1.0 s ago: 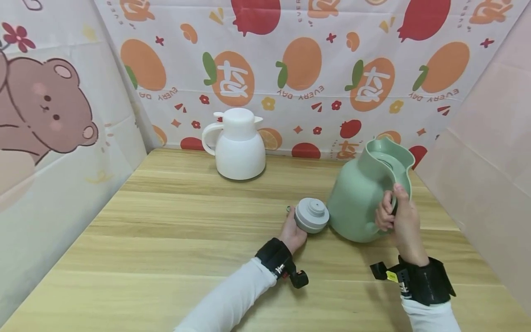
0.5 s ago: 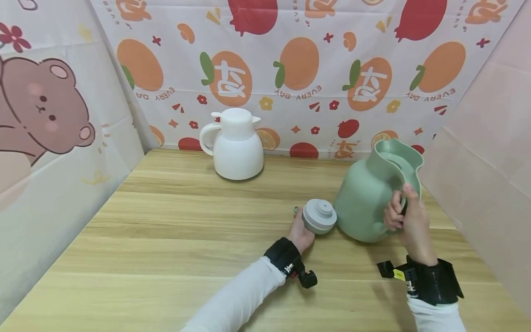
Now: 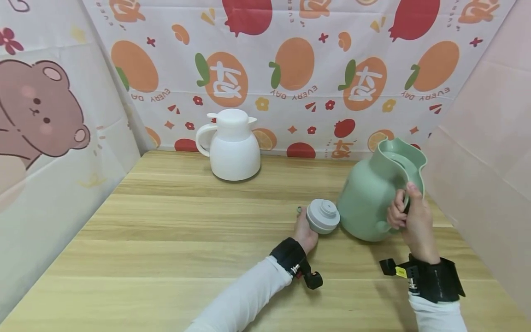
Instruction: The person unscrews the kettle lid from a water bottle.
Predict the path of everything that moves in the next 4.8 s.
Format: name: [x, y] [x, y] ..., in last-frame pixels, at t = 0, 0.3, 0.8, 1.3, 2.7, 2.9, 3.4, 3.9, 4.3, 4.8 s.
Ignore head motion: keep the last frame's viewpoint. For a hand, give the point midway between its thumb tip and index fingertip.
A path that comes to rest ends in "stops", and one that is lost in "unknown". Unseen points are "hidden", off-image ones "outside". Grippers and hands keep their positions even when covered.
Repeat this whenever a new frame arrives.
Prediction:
left hand: [294, 207] [294, 204] [288, 208] [287, 211] [163, 155] [166, 150] [176, 138] [182, 136] [185, 138] [187, 146]
right hand: [395, 198] [395, 198] [395, 198] [393, 198] [279, 161] [252, 152] [236, 145] [233, 149] [235, 149] [238, 148]

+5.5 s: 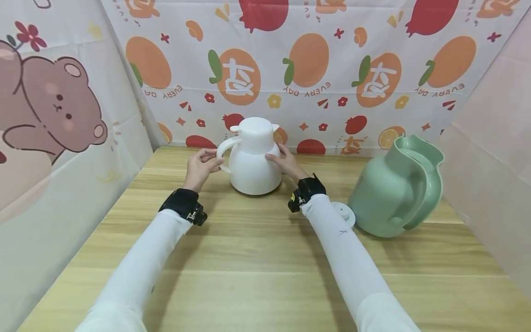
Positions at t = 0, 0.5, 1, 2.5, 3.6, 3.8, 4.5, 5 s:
white kettle: [255, 164] [258, 170] [260, 175] [265, 195] [268, 202] stops
white kettle lid: [256, 127] [260, 133] [261, 137] [268, 154] [270, 162] stops
left hand: [207, 155] [219, 167] [237, 180] [253, 207] [255, 218] [255, 220] [257, 222] [238, 187]
right hand: [258, 147] [264, 143] [262, 145] [268, 160] [271, 166] [271, 167] [272, 169] [275, 193]

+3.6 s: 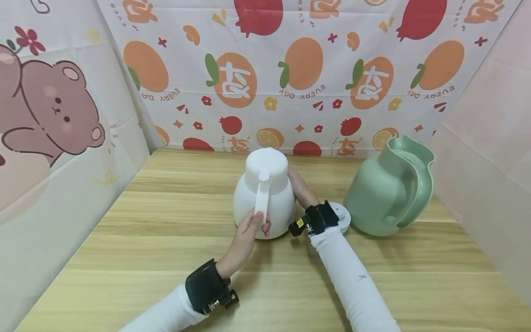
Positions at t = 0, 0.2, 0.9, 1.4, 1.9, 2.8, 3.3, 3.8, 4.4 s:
left hand: [251, 218] [252, 219] [253, 222] [235, 187] [271, 179] [273, 175] [275, 172] [277, 166] [282, 168]
right hand: [267, 167] [267, 168] [269, 170] [271, 193] [234, 222] [235, 219] stops

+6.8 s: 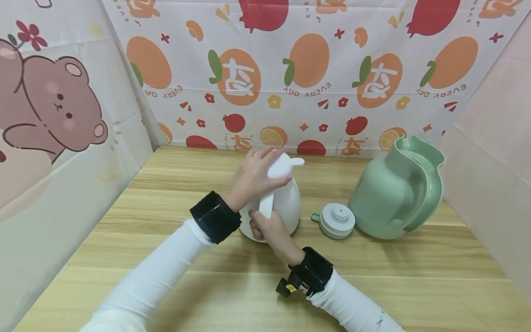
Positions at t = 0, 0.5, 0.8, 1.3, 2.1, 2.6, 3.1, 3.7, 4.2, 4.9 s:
left hand: [273, 164] [265, 169] [265, 170] [268, 168] [262, 170] [265, 170] [258, 171] [263, 171] [255, 172] [264, 173]

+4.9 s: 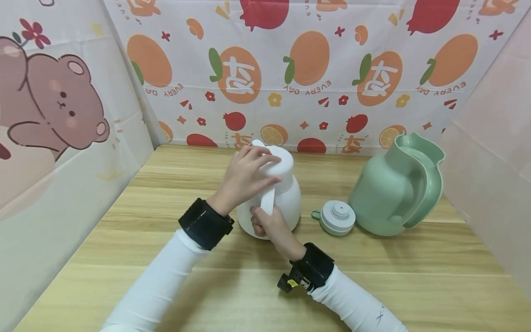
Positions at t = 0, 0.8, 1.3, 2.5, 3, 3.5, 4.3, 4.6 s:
left hand: [265, 170] [256, 172] [260, 173] [255, 171] [248, 168] [257, 169] [252, 169] [258, 170]

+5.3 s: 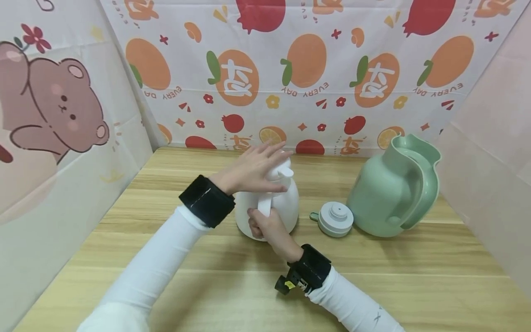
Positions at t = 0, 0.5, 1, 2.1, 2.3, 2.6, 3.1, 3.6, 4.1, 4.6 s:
white kettle lid: [271, 163] [272, 163] [269, 154] [221, 164] [214, 167] [210, 176] [206, 186] [209, 193] [210, 197] [212, 199]
left hand: [275, 170] [276, 166] [273, 154] [199, 143] [190, 148] [185, 158] [181, 172] [182, 180] [184, 185] [178, 190]

